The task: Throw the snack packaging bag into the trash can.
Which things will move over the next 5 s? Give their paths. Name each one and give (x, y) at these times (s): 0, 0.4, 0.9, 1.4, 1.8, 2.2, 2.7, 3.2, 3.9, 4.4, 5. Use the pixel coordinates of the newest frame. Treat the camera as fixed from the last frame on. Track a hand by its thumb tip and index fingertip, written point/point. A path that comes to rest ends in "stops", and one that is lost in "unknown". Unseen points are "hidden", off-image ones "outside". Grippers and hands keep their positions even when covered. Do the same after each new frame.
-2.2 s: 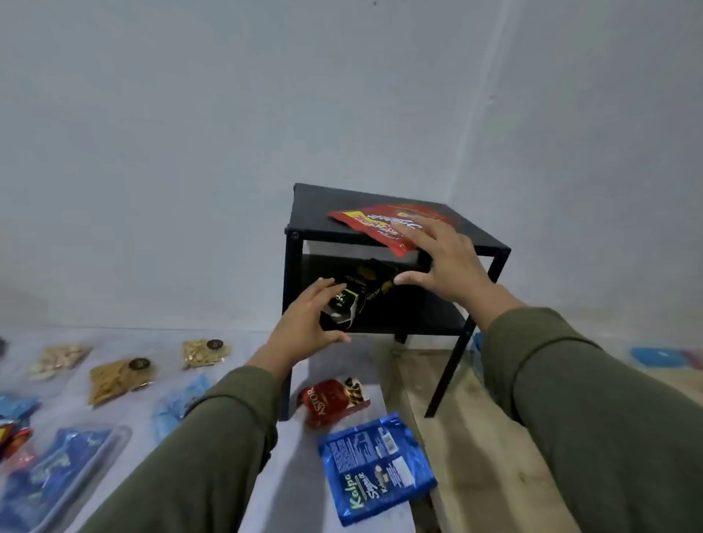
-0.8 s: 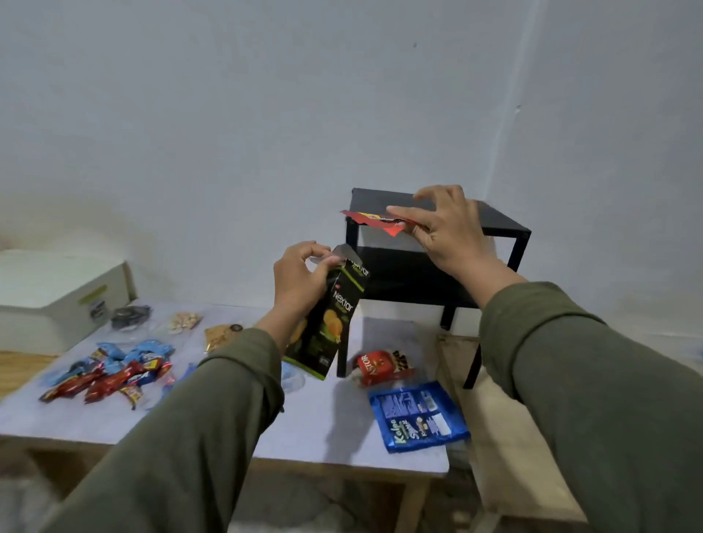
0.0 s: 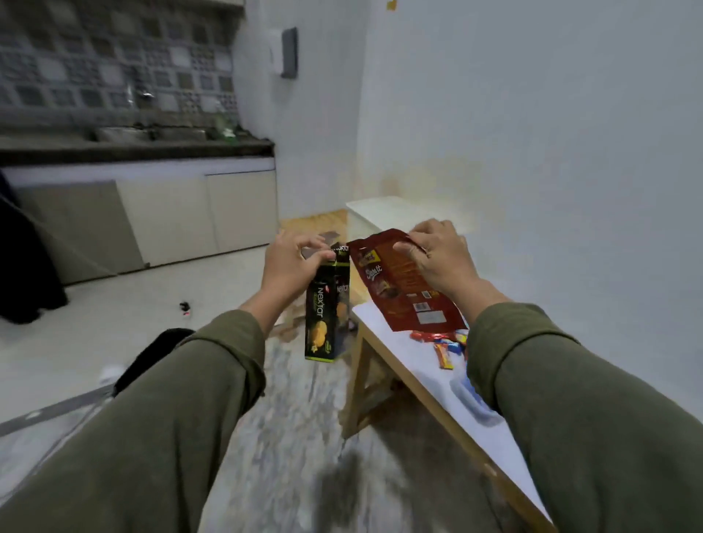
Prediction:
black Nextar snack box: (326, 304) (219, 259) (143, 267) (140, 317) (150, 352) hidden hidden hidden hidden hidden hidden
large red snack wrapper: (402, 282) (278, 248) (187, 242) (159, 290) (157, 328) (168, 321) hidden hidden hidden hidden hidden
left hand: (334, 251)/(330, 251) (212, 233)/(208, 235) (137, 244)/(132, 245) (131, 303)/(129, 304) (144, 342)/(139, 343) (140, 303)/(111, 294) (147, 206)/(130, 188) (241, 187)/(246, 163) (445, 282)/(476, 248) (662, 505)/outside outside
right hand: (396, 240)/(400, 235) (270, 225)/(272, 223) (178, 230)/(179, 232) (153, 286)/(153, 289) (154, 327)/(150, 328) (149, 294)/(140, 284) (168, 198)/(168, 186) (264, 185)/(278, 171) (487, 296)/(529, 280) outside outside

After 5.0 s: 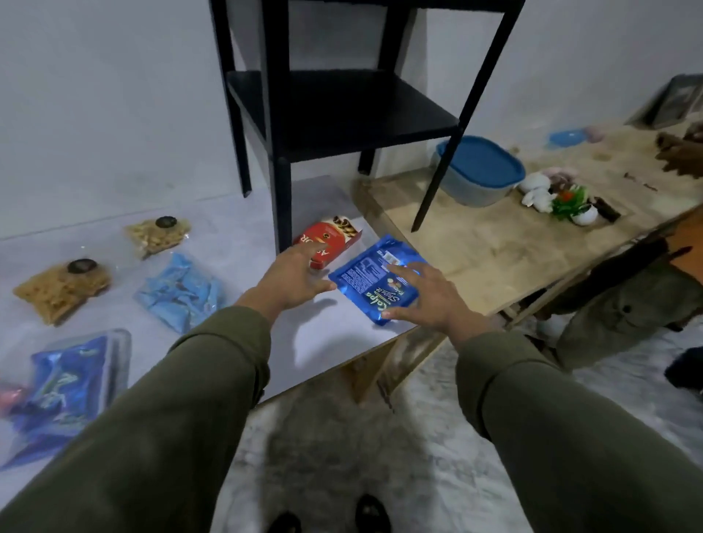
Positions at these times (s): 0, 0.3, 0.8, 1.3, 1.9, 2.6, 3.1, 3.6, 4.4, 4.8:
red Astor box: (328, 238) (328, 238) (332, 241) (341, 242) (162, 271) hidden hidden hidden hidden hidden
blue Kalpa snack wrapper: (379, 278) (379, 278) (391, 274) (406, 278) (234, 298) hidden hidden hidden outside outside
left hand: (338, 284)/(323, 242) (340, 280)/(320, 251) (328, 267)/(316, 252) (332, 251)/(329, 241) (108, 266)/(111, 271) unknown
right hand: (381, 311)/(390, 262) (378, 320)/(370, 273) (373, 318)/(367, 295) (386, 284)/(373, 274) (241, 276)/(231, 256) unknown

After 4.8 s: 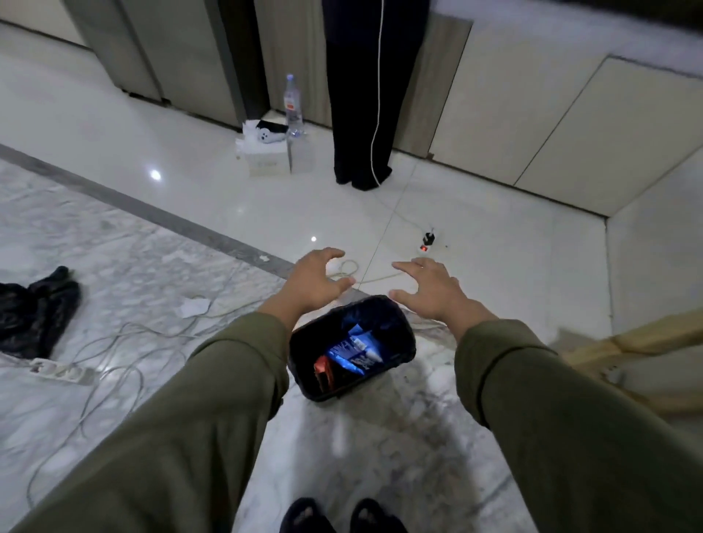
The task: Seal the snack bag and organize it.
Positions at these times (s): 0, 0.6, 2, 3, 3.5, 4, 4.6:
left hand: (354, 280)/(343, 254) (663, 117)/(649, 77) unknown
right hand: (389, 289)/(393, 259) outside unknown

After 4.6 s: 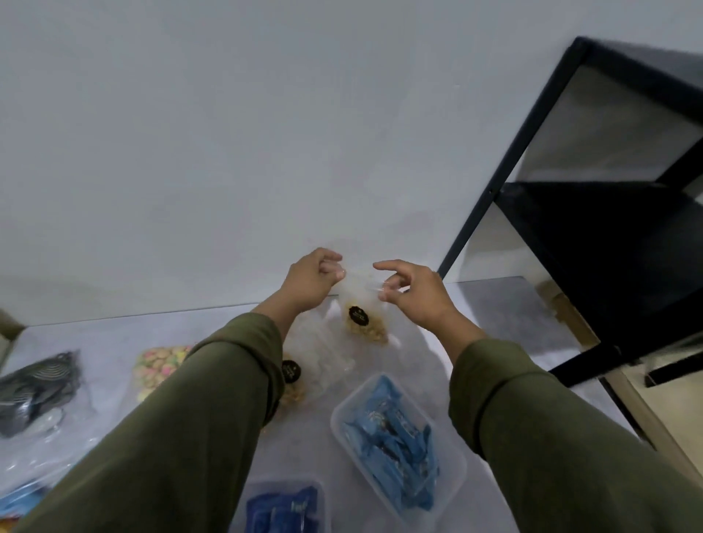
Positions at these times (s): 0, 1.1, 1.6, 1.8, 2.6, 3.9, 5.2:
small clear pouch of pale yellow snacks: (364, 313) (283, 300) (249, 305) (249, 302) (237, 284) (232, 272) (237, 283)
left hand: (342, 271)/(342, 260) (255, 229)/(259, 211) (247, 227)/(244, 198) (252, 227)/(254, 222) (238, 209)/(244, 217) (234, 208)/(237, 210) (258, 208)/(259, 216)
right hand: (381, 293)/(374, 266) (299, 233)/(297, 239) (264, 234)/(265, 241) (266, 231)/(264, 238) (260, 221)/(260, 226) (250, 210)/(244, 215) (279, 215)/(272, 220)

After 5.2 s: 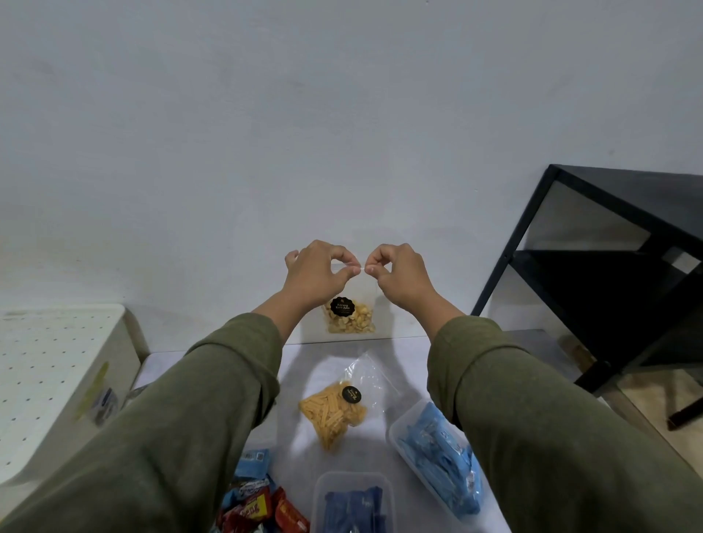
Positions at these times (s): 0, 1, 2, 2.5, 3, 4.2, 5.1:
small clear pouch of pale yellow snacks: (348, 307) (356, 306) (344, 298) (354, 325) (346, 300) (346, 305) (414, 331)
left hand: (359, 263)/(359, 267) (358, 260)/(358, 262) (332, 253)/(337, 259) (355, 269)/(335, 268) (355, 270)/(339, 266) (353, 268)/(335, 259) (398, 306)/(399, 308)
right hand: (368, 268)/(367, 270) (374, 264)/(373, 267) (363, 265)/(360, 271) (368, 281)/(364, 289) (358, 275)/(362, 284) (354, 286)/(360, 282) (424, 312)/(428, 310)

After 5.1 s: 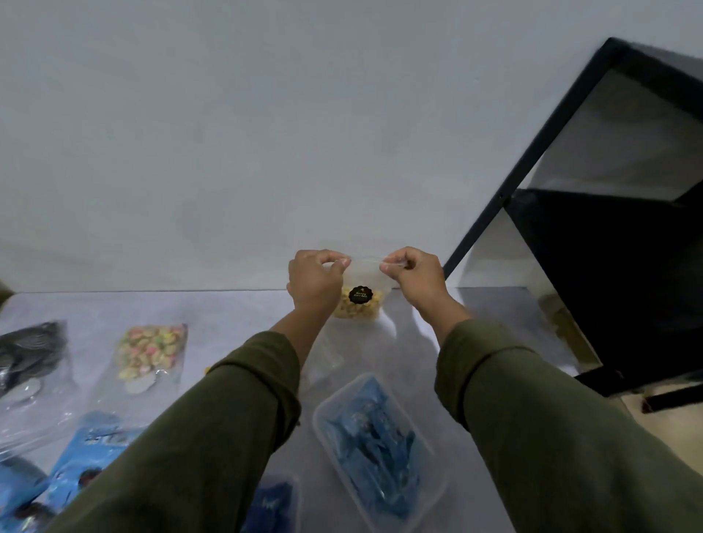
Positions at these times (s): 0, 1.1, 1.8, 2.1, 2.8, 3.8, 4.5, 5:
small clear pouch of pale yellow snacks: (360, 292) (340, 293) stops
clear pouch of orange stick snacks: (262, 374) (262, 374) (252, 349) (222, 297) (177, 311) (171, 335) (121, 338) (125, 328)
left hand: (344, 256)/(347, 258) (295, 311)/(288, 297) (260, 295)/(267, 286) (212, 232)/(211, 240) (177, 187)/(180, 194) (180, 207)/(182, 217) (140, 197)/(126, 209) (135, 207)/(141, 216)
right hand: (380, 265)/(384, 264) (315, 325)/(333, 314) (300, 318)/(302, 301) (282, 266)/(282, 248) (195, 208)/(207, 215) (202, 205)/(196, 221) (173, 206)/(172, 216) (167, 218)/(170, 225)

